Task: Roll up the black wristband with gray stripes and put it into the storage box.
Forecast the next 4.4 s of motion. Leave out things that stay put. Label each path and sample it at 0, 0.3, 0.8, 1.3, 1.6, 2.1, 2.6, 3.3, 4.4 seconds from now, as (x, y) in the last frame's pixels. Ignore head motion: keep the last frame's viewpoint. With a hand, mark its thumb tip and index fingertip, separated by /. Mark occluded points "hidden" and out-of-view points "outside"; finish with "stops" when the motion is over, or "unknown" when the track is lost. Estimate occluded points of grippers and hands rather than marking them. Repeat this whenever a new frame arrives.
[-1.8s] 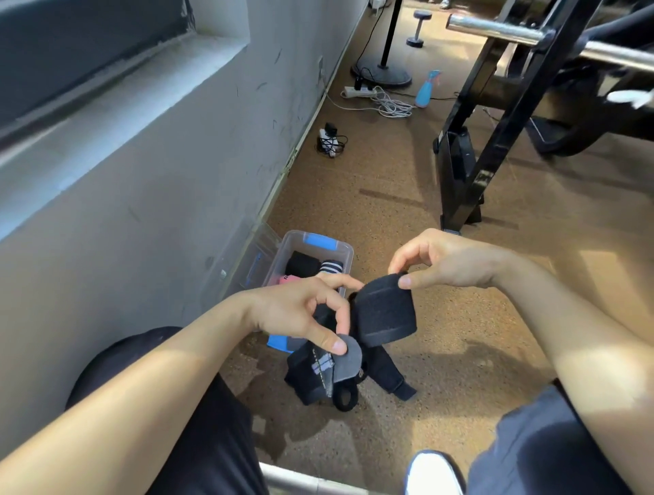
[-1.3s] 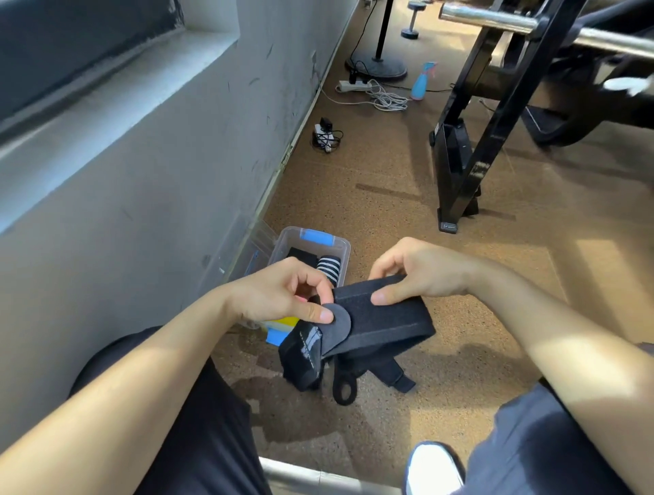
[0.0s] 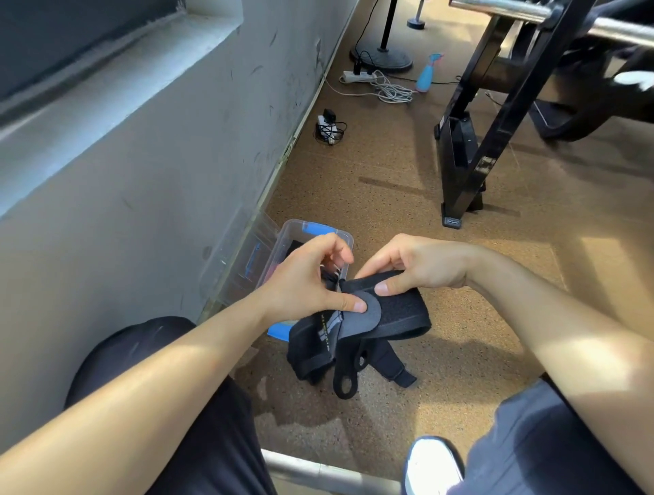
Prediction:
black wristband with gray stripes: (363, 314) (373, 311) (365, 308) (353, 292) (357, 286) (351, 264) (350, 290) (360, 318) (354, 322)
left hand: (365, 304)/(351, 268) (356, 324)/(353, 313) (354, 327)/(355, 301) (320, 307)/(312, 291) (352, 270)/(349, 268) (336, 257)/(330, 253) (338, 255)/(334, 259) (354, 290)/(355, 281) (320, 280)/(308, 287)
right hand: (377, 290)/(355, 284) (393, 286)/(372, 279) (372, 288)/(377, 285) (402, 284)/(400, 276) (363, 270)/(359, 262) (384, 248)/(376, 240) (368, 266)/(365, 261) (363, 291)/(358, 278) (404, 302)/(398, 300)

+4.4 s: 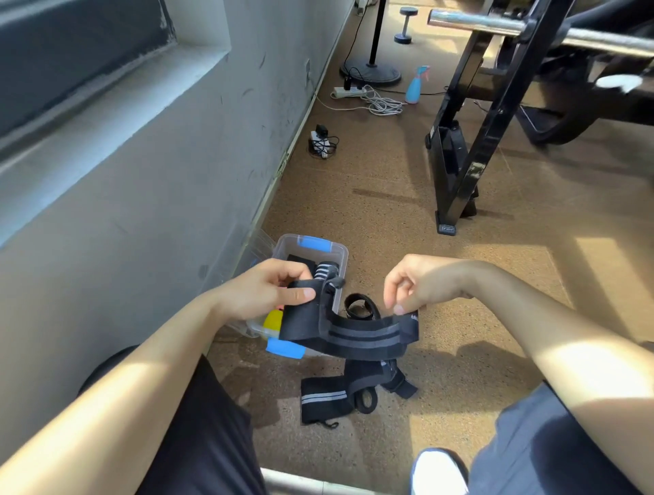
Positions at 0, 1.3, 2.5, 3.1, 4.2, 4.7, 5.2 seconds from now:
black wristband with gray stripes: (347, 335) (334, 316) (327, 319) (331, 301) (329, 284) (328, 289) (327, 281)
left hand: (312, 295)/(300, 302) (313, 271)/(330, 264) (319, 271)/(314, 272) (322, 270)/(319, 251) (321, 243)/(325, 239) (318, 261)/(321, 247) (317, 247)/(326, 246)
right hand: (397, 313)/(391, 310) (339, 267)/(343, 242) (327, 280)/(324, 272) (331, 260)/(327, 254) (333, 251)/(331, 238) (331, 245)/(324, 246) (333, 256)/(331, 243)

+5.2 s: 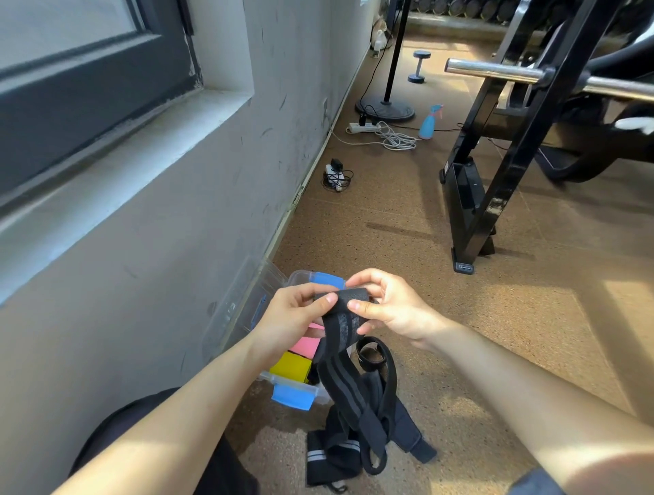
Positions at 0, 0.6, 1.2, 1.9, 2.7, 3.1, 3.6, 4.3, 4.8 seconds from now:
black wristband with gray stripes: (340, 332) (335, 335) (336, 331) (336, 357) (335, 400) (345, 404) (339, 390) (347, 392) (348, 383)
left hand: (332, 295)/(341, 294) (334, 299)/(331, 270) (333, 294)/(335, 286) (336, 327)/(338, 323) (348, 371)/(342, 362) (340, 364)/(344, 359) (343, 385)/(339, 351) (339, 370)/(339, 351) (344, 356)/(352, 350)
right hand: (348, 305)/(346, 289) (350, 300)/(347, 284) (347, 304)/(347, 279) (341, 331)/(340, 316) (346, 366)/(343, 353) (354, 374)/(351, 350) (350, 364)/(341, 350) (356, 360)/(348, 342) (357, 357)/(359, 332)

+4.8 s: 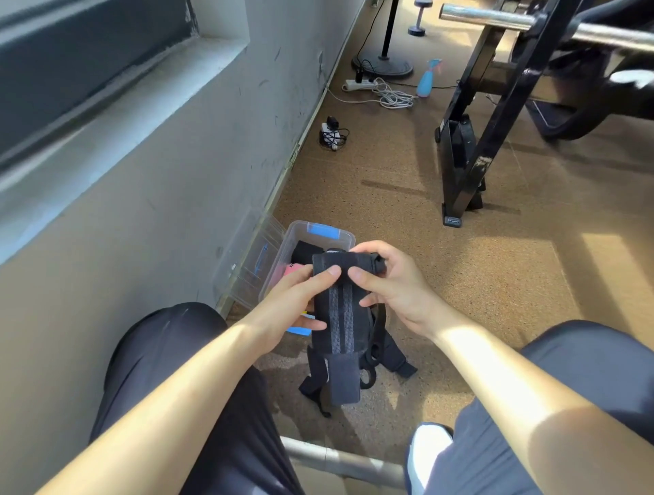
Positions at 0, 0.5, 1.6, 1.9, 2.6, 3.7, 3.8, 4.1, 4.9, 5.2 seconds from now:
black wristband with gray stripes: (340, 291) (340, 294) (336, 291) (341, 288) (337, 282) (342, 276) (340, 278) (336, 281) (339, 277) (341, 274)
left hand: (336, 267)/(344, 266) (333, 277)/(334, 263) (344, 291)/(337, 255) (336, 266)/(341, 269) (340, 279)/(330, 252) (346, 270)/(342, 255) (337, 262)/(343, 257) (340, 270)/(333, 254) (338, 268)/(335, 259) (340, 286)/(332, 242)
right hand: (348, 271)/(349, 253) (345, 270)/(343, 261) (351, 263)/(339, 268) (351, 273)/(346, 257) (351, 267)/(340, 263) (353, 270)/(346, 251) (352, 281)/(347, 250) (348, 287)/(342, 248) (351, 294)/(346, 253) (352, 263)/(343, 254)

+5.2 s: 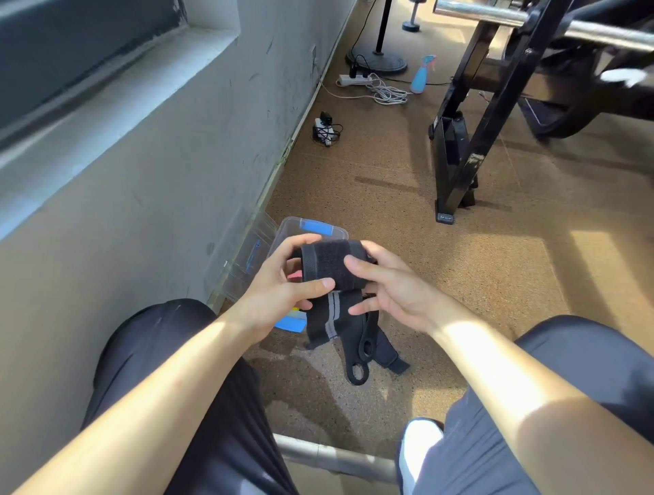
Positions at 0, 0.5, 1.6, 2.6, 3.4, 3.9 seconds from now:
black wristband with gray stripes: (333, 270) (331, 276) (334, 263) (320, 231) (312, 233) (309, 235)
left hand: (331, 283)/(324, 239) (328, 261)/(325, 250) (337, 291)/(327, 244) (325, 253)/(309, 244) (298, 262)/(315, 243) (305, 268)/(311, 249)
right hand: (344, 260)/(335, 251) (339, 288)/(338, 247) (346, 260)/(339, 251) (326, 249)/(325, 232) (333, 275)/(343, 243) (333, 276)/(342, 245)

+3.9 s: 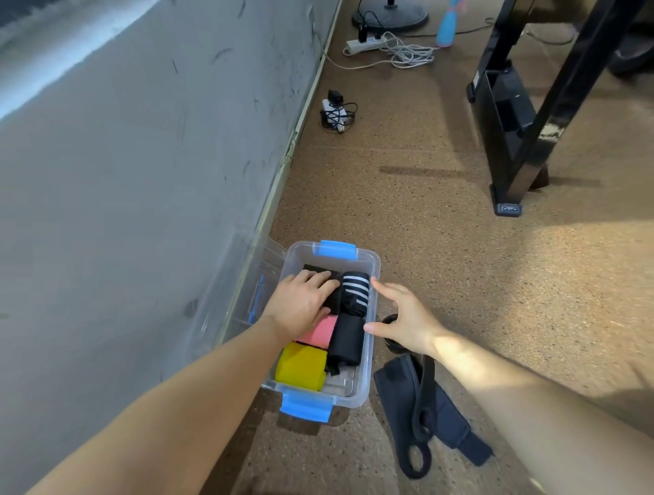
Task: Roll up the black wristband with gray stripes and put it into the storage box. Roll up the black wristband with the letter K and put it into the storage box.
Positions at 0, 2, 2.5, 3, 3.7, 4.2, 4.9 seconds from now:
black wristband with gray stripes: (322, 286) (296, 340) stops
black wristband with letter K: (425, 383) (437, 301) (417, 342) (403, 304) (383, 307) (389, 310) (396, 336)
black wristband with letter K: (414, 398) (414, 398) (414, 398) (414, 398) (408, 398) (403, 399) (534, 404)
left hand: (325, 313)/(331, 284) (350, 319)/(354, 322) (385, 347)/(393, 308) (376, 276)/(365, 288) (374, 268)/(362, 270) (379, 276)/(367, 277) (404, 309)/(400, 294)

